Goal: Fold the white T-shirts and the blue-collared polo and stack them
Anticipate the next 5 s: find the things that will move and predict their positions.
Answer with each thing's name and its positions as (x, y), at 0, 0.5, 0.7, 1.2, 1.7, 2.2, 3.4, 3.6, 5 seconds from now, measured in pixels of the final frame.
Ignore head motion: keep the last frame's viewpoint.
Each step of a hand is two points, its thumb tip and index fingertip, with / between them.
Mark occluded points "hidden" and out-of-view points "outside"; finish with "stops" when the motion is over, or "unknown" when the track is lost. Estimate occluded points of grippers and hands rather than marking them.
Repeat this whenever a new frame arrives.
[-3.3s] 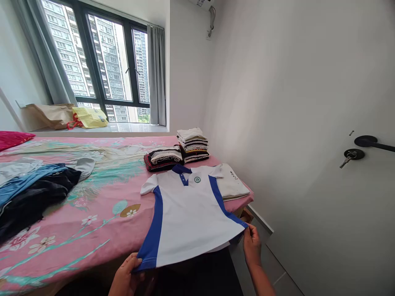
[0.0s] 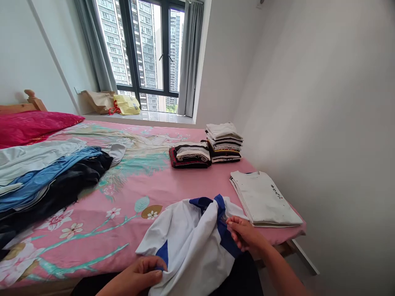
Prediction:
white polo shirt with blue collar: (194, 243) (192, 247) (190, 245) (190, 219) (174, 232) (174, 231) (188, 208) (186, 204) (175, 202)
left hand: (166, 272)/(166, 274) (167, 265)/(167, 258) (166, 280)/(161, 289) (148, 200)/(147, 203) (128, 267)/(115, 275) (169, 212)/(172, 210) (181, 198)/(187, 196) (185, 190)/(186, 191) (159, 186)/(166, 184)
right hand: (227, 221)/(226, 224) (219, 216)/(221, 220) (217, 214)/(222, 222) (237, 174)/(236, 175) (229, 245)/(228, 248) (183, 200)/(178, 202) (191, 181)/(188, 184) (192, 179)/(188, 182) (189, 182)/(193, 188)

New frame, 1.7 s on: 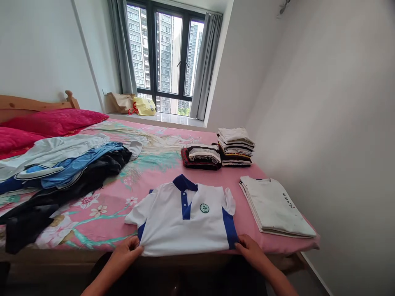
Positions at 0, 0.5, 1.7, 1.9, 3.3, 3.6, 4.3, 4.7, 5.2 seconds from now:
white polo shirt with blue collar: (185, 222) (186, 221) (199, 203) (196, 199) (187, 196) (188, 198) stops
left hand: (145, 245)/(134, 250) (181, 204)/(184, 203) (193, 193)/(198, 192) (196, 186)/(196, 187) (173, 180)/(179, 179) (182, 184)/(184, 182) (171, 182)/(177, 177) (173, 181)/(178, 177) (176, 178)/(176, 184)
right hand: (237, 242)/(235, 244) (196, 194)/(191, 195) (202, 178)/(198, 181) (203, 177)/(199, 179) (200, 179)/(203, 186) (202, 179)/(202, 182) (201, 182)/(202, 183) (202, 185)/(202, 184) (201, 184)/(203, 190)

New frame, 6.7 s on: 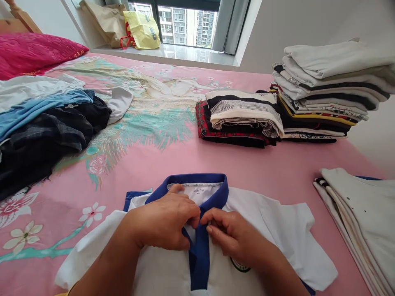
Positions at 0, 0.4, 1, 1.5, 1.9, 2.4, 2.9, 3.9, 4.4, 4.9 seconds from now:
white polo shirt with blue collar: (197, 251) (200, 253) (201, 253) (200, 256) (200, 256) (200, 256) (200, 257) outside outside outside
left hand: (188, 242)/(195, 232) (184, 241)/(188, 222) (202, 243)/(187, 255) (185, 224)/(189, 229) (190, 235)/(189, 236) (195, 233)/(188, 240) (191, 237)/(195, 241) (196, 250)/(200, 253) (188, 253)/(188, 257) (187, 248)/(187, 252)
right hand: (211, 228)/(201, 226) (212, 217)/(203, 212) (203, 218)/(210, 231) (214, 221)/(209, 220) (212, 211)/(209, 206) (191, 257)/(208, 250) (209, 242)/(218, 250) (207, 247)/(213, 249) (200, 255)/(208, 259) (194, 265)/(199, 264)

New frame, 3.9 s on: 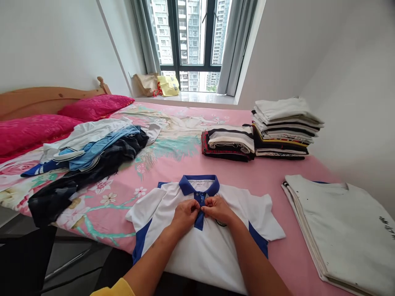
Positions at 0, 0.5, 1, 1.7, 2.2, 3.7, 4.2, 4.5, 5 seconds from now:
left hand: (197, 209)/(199, 210) (193, 210)/(193, 211) (192, 209)/(192, 210) (193, 208)/(193, 206) (192, 209)/(192, 207) (191, 210)/(190, 209) (189, 204)/(191, 202) (189, 201)/(194, 193) (193, 193)/(200, 186)
right hand: (203, 208)/(207, 211) (199, 210)/(203, 214) (195, 212)/(198, 216) (199, 211)/(199, 212) (198, 211)/(199, 212) (200, 209)/(200, 212) (200, 205)/(200, 204) (197, 203)/(199, 192) (201, 204)/(202, 195)

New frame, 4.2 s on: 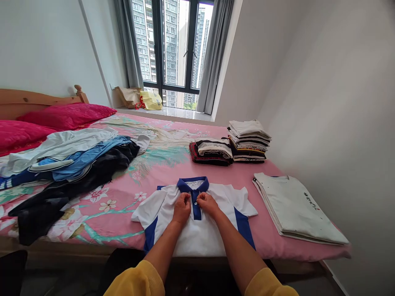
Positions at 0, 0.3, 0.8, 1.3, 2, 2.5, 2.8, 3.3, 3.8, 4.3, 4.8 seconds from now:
left hand: (190, 199)/(192, 198) (189, 198)/(193, 192) (191, 192)/(197, 185) (191, 192)/(195, 187) (191, 192)/(193, 186) (192, 191)/(192, 188) stops
right hand: (199, 200)/(198, 200) (196, 199)/(196, 191) (199, 199)/(199, 192) (192, 199)/(196, 193) (198, 194)/(195, 192) (198, 194)/(195, 192) (198, 194)/(195, 192) (195, 194)/(195, 195) stops

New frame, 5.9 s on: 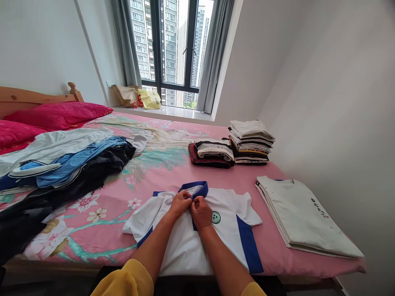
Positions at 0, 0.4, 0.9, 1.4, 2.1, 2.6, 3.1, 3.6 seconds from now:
white polo shirt with blue collar: (194, 232) (193, 231) (194, 232) (196, 232) (196, 232) (196, 233) (195, 237) (202, 251)
left hand: (190, 200)/(190, 197) (191, 200)/(189, 197) (192, 198)/(188, 196) (192, 200)/(190, 196) (178, 190)/(185, 184) (161, 200)/(160, 194) (135, 201)/(138, 203) outside/(202, 288)
right hand: (195, 202)/(195, 202) (195, 202)/(195, 202) (195, 202)/(195, 202) (196, 196)/(196, 202) (204, 196)/(202, 199) (202, 196)/(201, 200) (212, 277)/(210, 273) outside

